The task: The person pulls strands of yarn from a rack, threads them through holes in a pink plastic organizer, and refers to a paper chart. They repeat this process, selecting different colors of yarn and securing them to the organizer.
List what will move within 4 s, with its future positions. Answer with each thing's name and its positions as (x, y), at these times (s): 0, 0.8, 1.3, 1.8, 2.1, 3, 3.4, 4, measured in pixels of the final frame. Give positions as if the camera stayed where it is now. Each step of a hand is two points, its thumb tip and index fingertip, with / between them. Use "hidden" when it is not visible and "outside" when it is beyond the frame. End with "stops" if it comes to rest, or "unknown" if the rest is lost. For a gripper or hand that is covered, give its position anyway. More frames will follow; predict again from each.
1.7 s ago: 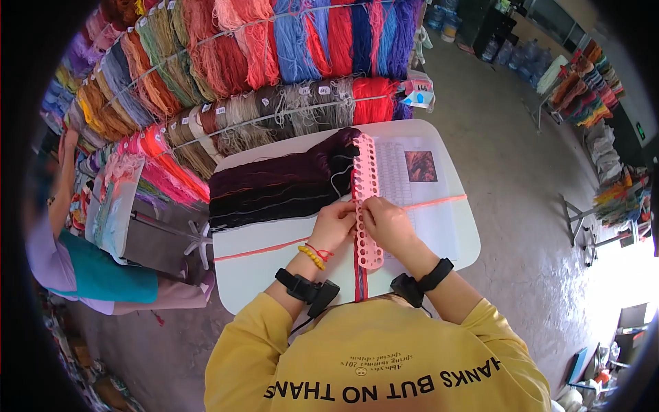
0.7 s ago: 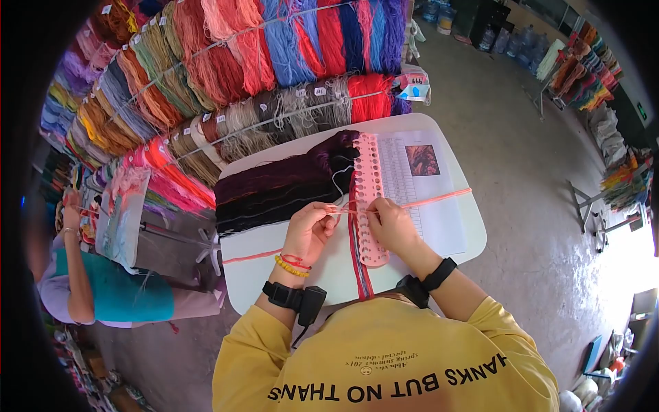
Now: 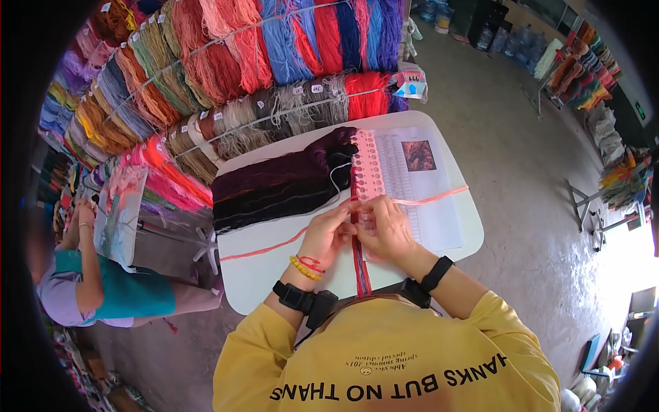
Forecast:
pink plastic yarn organizer: (369, 194) (356, 193) (380, 200) (389, 190) (390, 187) (246, 210) hidden hidden
coral pink yarn strands: (406, 202) (282, 226) stops
left hand: (341, 207)/(356, 206) (358, 223)/(359, 224) (365, 223)/(363, 226) (368, 221)/(362, 222) (368, 221)/(361, 220) (226, 259)/(228, 252) (186, 284)/(189, 279) (180, 292)/(183, 289)

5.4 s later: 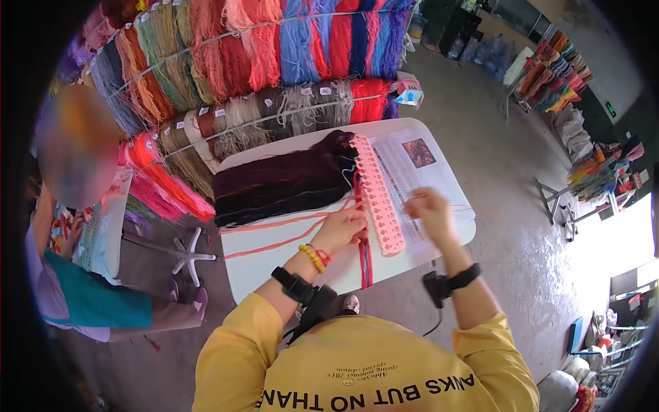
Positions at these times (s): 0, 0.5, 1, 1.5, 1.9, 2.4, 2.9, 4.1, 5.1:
pink plastic yarn organizer: (377, 194) (391, 189) (390, 189) (391, 190) (392, 191) (385, 187) (380, 188) (394, 189) (395, 194)
printed paper color chart: (417, 183) (417, 183) (417, 183) (417, 183) (417, 183) (417, 183) (417, 183) (417, 183) (430, 196)
thin rust brown yarn strand: (396, 209) (438, 206) (438, 206) (440, 205) (437, 212) (324, 209) (311, 221) (348, 215) (348, 215)
left hand: (364, 222)/(368, 221) (376, 213)/(381, 210) (375, 212)/(378, 214) (357, 208)/(364, 206) (378, 225)/(385, 223) (233, 205)/(235, 207) (205, 203)/(210, 213) (303, 209)/(298, 201) (373, 222)/(368, 193)
right hand: (420, 198)/(416, 195) (388, 203)/(386, 203) (384, 206)/(384, 205) (381, 219)/(383, 214) (380, 227)/(381, 219) (379, 240)/(376, 226) (379, 236)/(379, 227) (380, 229)/(382, 224) (408, 240)/(416, 215)

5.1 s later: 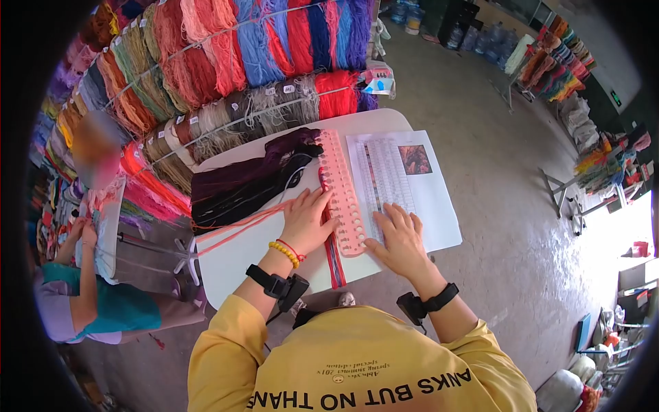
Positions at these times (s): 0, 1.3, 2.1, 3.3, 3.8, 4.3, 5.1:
left hand: (334, 222)/(329, 192) (138, 270)/(139, 263) (129, 270)/(131, 267) (137, 270)/(139, 265) (136, 270)/(137, 266) (84, 137)/(79, 126) (100, 65)/(99, 51)
right hand: (370, 241)/(381, 214) (73, 172)/(76, 167) (100, 71)/(102, 65) (106, 73)/(109, 72) (101, 81)/(103, 82) (104, 75)/(107, 77) (115, 108)/(116, 111)

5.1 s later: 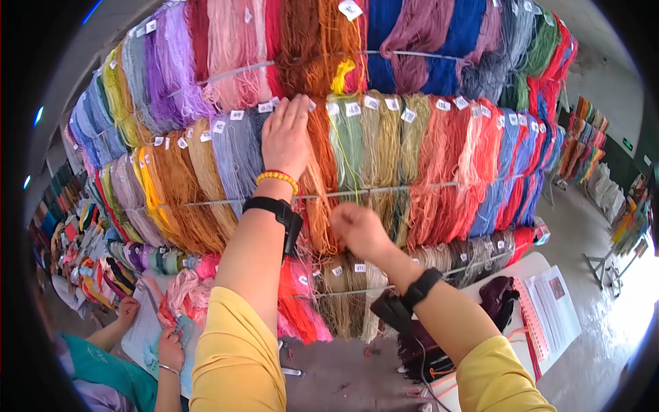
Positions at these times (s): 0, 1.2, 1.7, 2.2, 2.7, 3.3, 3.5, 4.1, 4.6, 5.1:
light orange yarn strands: (319, 191) (565, 367) (598, 328) (603, 311) (594, 300) (555, 316) (544, 319) (535, 322) stops
left hand: (298, 125)/(305, 98) (581, 389)/(586, 372) unknown
right hand: (335, 220)/(334, 225) (596, 370)/(596, 368) (611, 359)/(607, 361) (608, 343)/(605, 346) (601, 348)/(596, 352) (561, 338)/(559, 319) (552, 340)/(548, 334) (547, 335)/(546, 333) (546, 337)/(545, 334) (549, 346)/(551, 336)

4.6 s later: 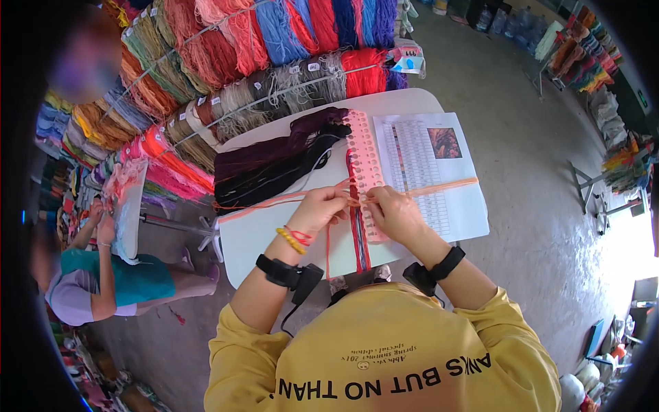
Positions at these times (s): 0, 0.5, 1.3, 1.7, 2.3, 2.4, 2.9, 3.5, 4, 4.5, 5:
light orange yarn strands: (420, 192) (419, 190) (283, 203) (286, 201) (286, 201) (286, 201) (286, 201) (286, 201) (286, 201) hidden hidden
left hand: (345, 198)/(351, 201) (348, 198)/(363, 201) (323, 212)/(326, 203) (357, 219)/(360, 209) (359, 221)/(360, 210) (359, 220)/(361, 210) (330, 227)/(333, 219) (194, 256)/(201, 251) (146, 287)/(150, 284) (134, 289)/(138, 286) (133, 273)/(137, 271)
right hand: (372, 202)/(373, 197) (365, 217)/(369, 202) (398, 215)/(398, 204) (418, 216)/(415, 201) (406, 206)/(409, 179) (407, 206)/(411, 179) (407, 206)/(415, 179) (303, 206)/(308, 200) (77, 179)/(80, 176) (101, 76)/(104, 73) (102, 72)/(106, 69)

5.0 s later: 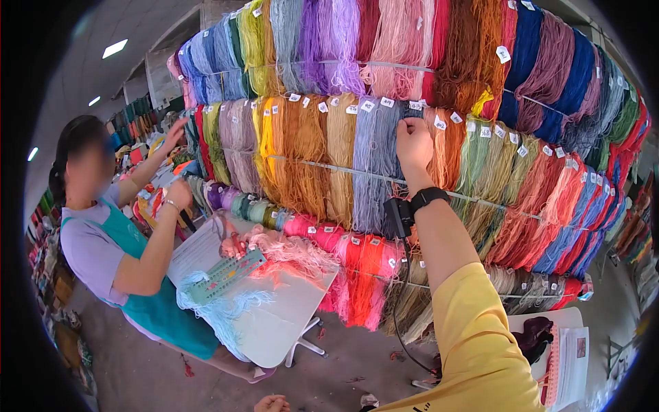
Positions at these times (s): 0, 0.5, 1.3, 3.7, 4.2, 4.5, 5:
thin dark gray yarn strand: (404, 134) (371, 188) hidden hidden hidden hidden (311, 399)
left hand: (281, 399)/(284, 396) (286, 347)/(291, 345) (289, 328)/(284, 315) unknown
right hand: (401, 123)/(405, 125) (342, 244)/(340, 237) (302, 381)/(298, 377) unknown

